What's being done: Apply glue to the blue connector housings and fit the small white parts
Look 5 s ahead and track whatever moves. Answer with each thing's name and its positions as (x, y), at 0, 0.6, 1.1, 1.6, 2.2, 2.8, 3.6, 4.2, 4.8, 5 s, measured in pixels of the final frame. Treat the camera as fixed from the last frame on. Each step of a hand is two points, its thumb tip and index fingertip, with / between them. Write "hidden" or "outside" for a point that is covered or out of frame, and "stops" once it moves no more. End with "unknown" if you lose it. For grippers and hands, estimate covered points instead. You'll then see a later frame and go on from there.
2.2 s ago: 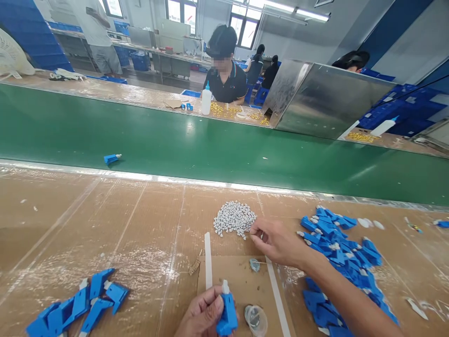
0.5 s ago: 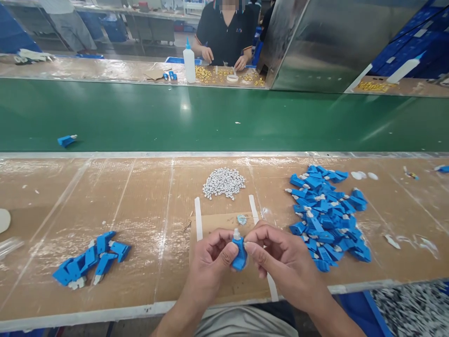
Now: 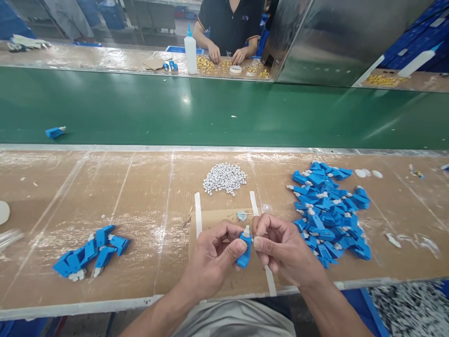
blue connector housing: (244, 249) (186, 132) (163, 132) stops
blue connector housing: hidden hidden hidden (280, 176) (224, 241) (227, 248) (225, 249) (222, 250) (213, 242) (213, 243)
left hand: (246, 239)/(250, 243) (202, 128)/(202, 130) (301, 191)/(315, 184) (275, 180)/(278, 172) (222, 239)/(225, 226) (225, 246)/(229, 233) (226, 246)/(232, 236) (223, 246)/(230, 235) (213, 241)/(217, 229) (213, 241)/(218, 231)
right hand: (252, 241)/(262, 244) (279, 247)/(281, 251) (323, 263)/(314, 268) (297, 265)/(294, 272) (245, 250)/(243, 256) (259, 252)/(253, 254) (251, 251)/(244, 254) (258, 254)/(252, 257) (237, 198)/(239, 202) (229, 195)/(233, 201)

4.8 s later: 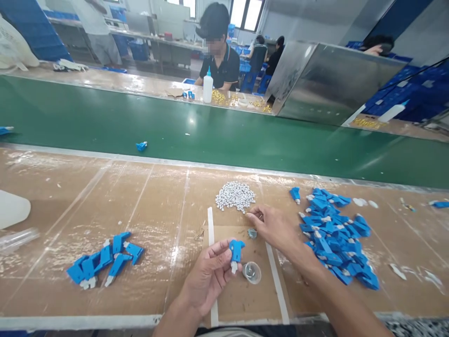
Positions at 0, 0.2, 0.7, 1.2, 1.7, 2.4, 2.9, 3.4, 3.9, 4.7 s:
blue connector housing: (236, 253) (239, 253) (232, 237) (243, 230) (247, 233) (249, 234) (257, 237) (216, 183) (191, 148) (191, 148)
blue connector housing: (295, 194) (295, 194) (295, 194) (295, 194) (295, 194) (295, 194) (295, 194) (295, 194) (305, 192) (243, 229)
small white plastic part: hidden hidden (255, 218) (284, 256) (278, 255) (270, 251) hidden hidden hidden hidden
left hand: (233, 253)/(235, 242) (232, 253)/(236, 244) (230, 242)/(232, 230) (263, 245)/(258, 225) (269, 253)/(265, 232) (268, 251)/(262, 231) (289, 248)/(282, 230) (246, 151)/(241, 143) (316, 184)/(307, 186) (255, 231)/(258, 223)
right hand: (252, 214)/(252, 218) (243, 211)/(246, 217) (258, 213)/(251, 213) (293, 256)/(284, 250) (281, 257)/(274, 259) (273, 253)/(270, 257) (286, 246)/(289, 254) (360, 277)/(340, 286) (376, 283)/(357, 292) (294, 284)/(292, 293)

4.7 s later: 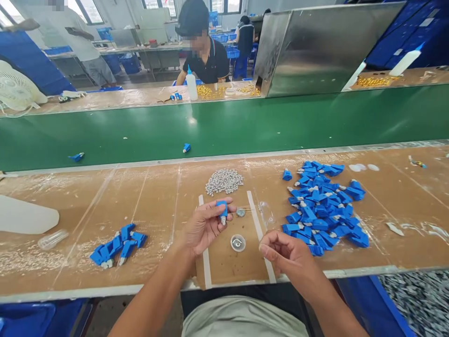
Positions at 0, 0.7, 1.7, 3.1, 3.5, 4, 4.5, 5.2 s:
blue connector housing: (222, 210) (213, 220) (238, 239) (219, 233) (221, 235) (219, 231) (236, 225) (236, 224)
thin wooden glue stick: hidden (244, 236) (242, 235) (240, 206) hidden hidden hidden hidden
small white plastic part: hidden hidden hidden hidden hidden (219, 194) (228, 224) (228, 225)
left hand: (226, 209)/(231, 202) (210, 218)/(216, 211) (230, 233)/(240, 233) (207, 224)/(212, 219) (201, 224)/(209, 220) (197, 220)/(204, 216) (217, 219)/(222, 208) (223, 223)/(220, 208)
right hand: (260, 246)/(264, 256) (238, 237)/(233, 240) (251, 233)/(247, 232) (241, 199)/(240, 199) (227, 195)/(226, 200) (220, 193)/(221, 198) (229, 220)/(233, 231) (228, 224)/(230, 232)

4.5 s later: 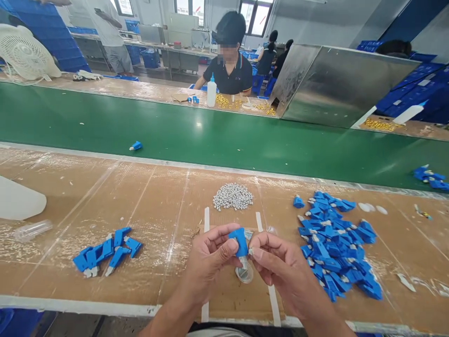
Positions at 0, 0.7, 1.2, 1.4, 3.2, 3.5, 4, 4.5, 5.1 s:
blue connector housing: (240, 244) (239, 242) (244, 236) (251, 231) (183, 150) stops
blue connector housing: (298, 201) (298, 201) (298, 201) (298, 201) (295, 194) (275, 219) (221, 232) (236, 252) (250, 270)
thin wooden glue stick: hidden hidden hidden hidden hidden hidden hidden (257, 269) (264, 259)
left hand: (237, 242)/(240, 228) (242, 247)/(238, 228) (255, 239)/(253, 222) (272, 230)/(269, 215) (308, 192)/(299, 194) (288, 215)/(283, 216) (225, 231)/(222, 226) (239, 251)/(241, 247) (252, 266)/(258, 266)
right hand: (254, 248)/(253, 259) (249, 250)/(248, 260) (259, 243)/(266, 251) (272, 234)/(278, 246) (338, 280)/(323, 291) (302, 282)/(298, 292) (252, 265)/(250, 269) (264, 264)/(261, 267) (278, 259)/(275, 258)

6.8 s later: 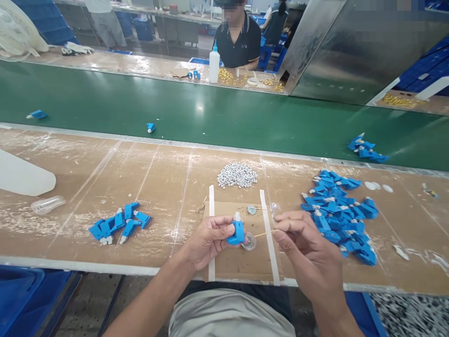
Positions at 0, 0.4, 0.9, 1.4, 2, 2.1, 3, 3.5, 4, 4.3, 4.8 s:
blue connector housing: (236, 232) (219, 223) (215, 221) (215, 220) (219, 215) (219, 216) (217, 218) (217, 219) (216, 219) (217, 218) (228, 222)
thin wooden glue stick: (265, 233) (256, 208) hidden hidden hidden hidden hidden hidden hidden hidden hidden
small white plastic part: hidden hidden hidden hidden hidden hidden hidden hidden hidden (231, 188) (236, 220)
left hand: (236, 227)/(242, 224) (219, 219)/(225, 214) (214, 217)/(220, 213) (213, 217)/(216, 211) (220, 213)/(221, 208) (219, 213)/(221, 208) (217, 213)/(220, 211) (217, 215)/(219, 213) (216, 215)/(219, 213) (215, 214)/(220, 213) (229, 219)/(232, 210)
right hand: (276, 230)/(273, 233) (259, 214)/(256, 212) (256, 180)/(252, 184) (252, 181)/(255, 179) (259, 186)/(257, 190) (257, 184)/(253, 185) (234, 186)/(235, 186) (233, 186)/(233, 189) (229, 189)/(229, 191) (230, 189)/(230, 190) (238, 220)/(237, 222)

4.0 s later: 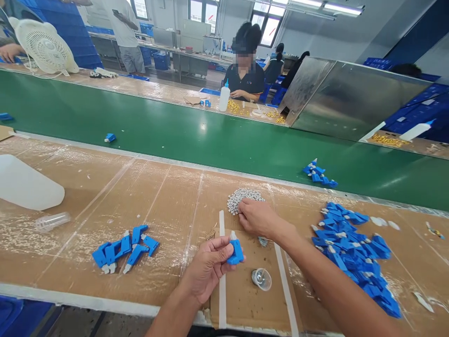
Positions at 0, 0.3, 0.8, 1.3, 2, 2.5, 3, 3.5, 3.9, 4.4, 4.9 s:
blue connector housing: (235, 251) (236, 250) (252, 257) (255, 261) (254, 263) (263, 261) (272, 278) (270, 277) (267, 274) (269, 280) (281, 282)
thin wooden glue stick: hidden hidden hidden hidden hidden hidden (284, 265) (283, 271) (281, 272) (280, 273) hidden
small white plastic part: hidden (248, 217) (261, 255) (262, 255) (262, 259) (279, 255) hidden hidden hidden hidden (291, 273)
left hand: (236, 246)/(237, 244) (236, 246)/(239, 244) (254, 254)/(254, 243) (260, 258)/(260, 249) (261, 259)/(261, 248) (266, 255)/(272, 252) (271, 262)/(275, 277) (270, 261)/(272, 276) (269, 259)/(271, 275) (274, 266)/(272, 277) (288, 269)/(285, 277)
right hand: (243, 215)/(242, 218) (249, 218)/(247, 219) (265, 256)/(262, 258) (264, 258)/(261, 260) (263, 260)/(263, 265) (283, 253)/(279, 261) (289, 266)/(285, 269) (291, 272)/(285, 272) (290, 272)/(275, 271) (287, 276)/(280, 276) (293, 279)/(299, 280)

